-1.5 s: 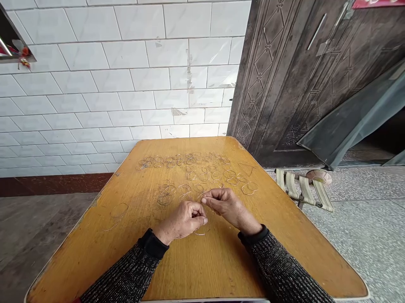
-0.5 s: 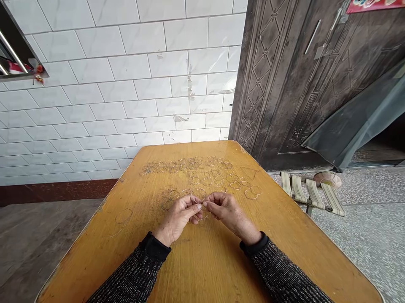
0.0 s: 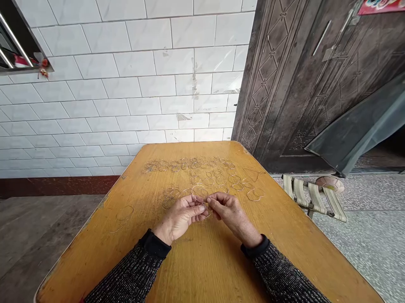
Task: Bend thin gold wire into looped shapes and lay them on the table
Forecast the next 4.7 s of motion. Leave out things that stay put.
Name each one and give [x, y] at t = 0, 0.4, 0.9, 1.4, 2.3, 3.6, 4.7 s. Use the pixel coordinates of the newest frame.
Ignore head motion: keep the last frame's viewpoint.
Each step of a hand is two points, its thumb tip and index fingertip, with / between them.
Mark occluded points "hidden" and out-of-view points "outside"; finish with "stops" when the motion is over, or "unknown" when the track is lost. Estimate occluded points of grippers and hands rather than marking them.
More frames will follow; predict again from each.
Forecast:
left hand: [206, 208]/[203, 203] [204, 207]/[202, 202] [206, 210]/[208, 209] [205, 212]/[204, 212] [204, 210]/[204, 211] [204, 204]/[204, 208] [199, 199]/[197, 202]

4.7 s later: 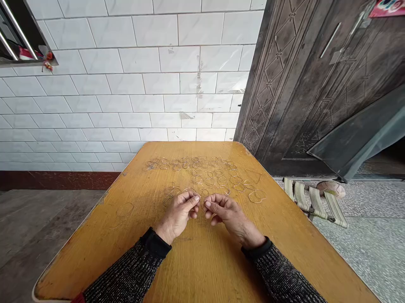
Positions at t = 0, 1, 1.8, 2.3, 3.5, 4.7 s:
thin gold wire piece: [202, 199] [205, 201] [206, 206] [206, 205] [208, 211] [207, 205]
left hand: [201, 198]/[199, 202] [204, 202]/[201, 206] [209, 214]/[206, 214] [208, 214]/[204, 214] [210, 214]/[206, 216] [209, 212]/[206, 206]
right hand: [206, 202]/[206, 207] [210, 195]/[208, 196] [212, 197]/[217, 205] [212, 201]/[216, 207] [212, 199]/[211, 202] [209, 195]/[213, 206]

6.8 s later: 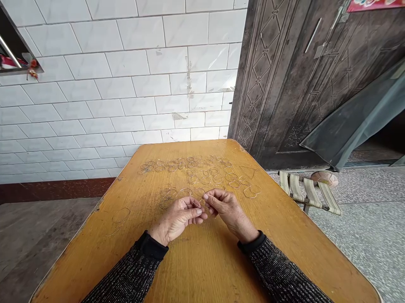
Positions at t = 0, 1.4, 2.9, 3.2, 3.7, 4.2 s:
left hand: [203, 211]/[200, 209] [198, 201]/[193, 201] stops

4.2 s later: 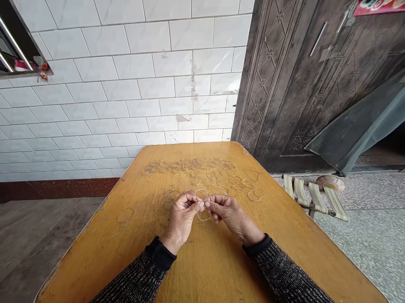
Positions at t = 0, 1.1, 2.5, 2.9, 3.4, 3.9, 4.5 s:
left hand: [204, 203]/[198, 205] [197, 203]/[203, 203] [203, 201]/[202, 208] [198, 197]/[198, 204] stops
right hand: [205, 203]/[208, 210] [201, 213]/[211, 219] [207, 198]/[213, 209] [207, 197]/[208, 206] [207, 198]/[212, 204] [207, 200]/[211, 206] [205, 202]/[209, 208]

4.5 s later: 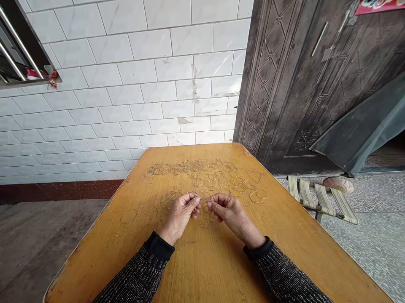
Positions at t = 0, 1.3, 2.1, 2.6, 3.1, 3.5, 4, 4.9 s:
thin gold wire piece: [204, 202] [204, 201] [205, 202] [205, 202] [206, 202] [204, 202] [203, 201] [169, 192]
left hand: [201, 198]/[200, 204] [201, 199]/[200, 201] [203, 202]/[203, 203] [204, 202]/[205, 204] [204, 203]/[205, 205] [202, 204]/[203, 206] [202, 202]/[202, 205] [171, 194]/[170, 195]
right hand: [206, 203]/[210, 209] [208, 201]/[212, 208] [208, 203]/[209, 205] [208, 207]/[209, 207] [209, 202]/[209, 206] [212, 203]/[207, 197] [210, 203]/[207, 194] [214, 200]/[211, 194]

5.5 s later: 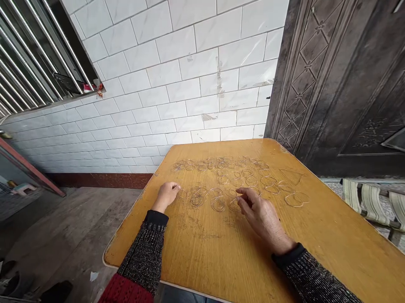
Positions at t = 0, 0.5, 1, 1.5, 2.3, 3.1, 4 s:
thin gold wire piece: [180, 189] [157, 199] [158, 209] [156, 202] [156, 202] hidden hidden
left hand: [180, 187]/[181, 190] [155, 199]/[157, 197] [153, 206]/[155, 207] [150, 199]/[151, 199] [152, 197]/[153, 197] stops
right hand: [240, 198]/[236, 194] [238, 200]/[235, 198] [237, 200]/[235, 201] [279, 252]/[272, 248] [310, 279]/[304, 271] [307, 278]/[301, 268] [305, 274]/[300, 267]

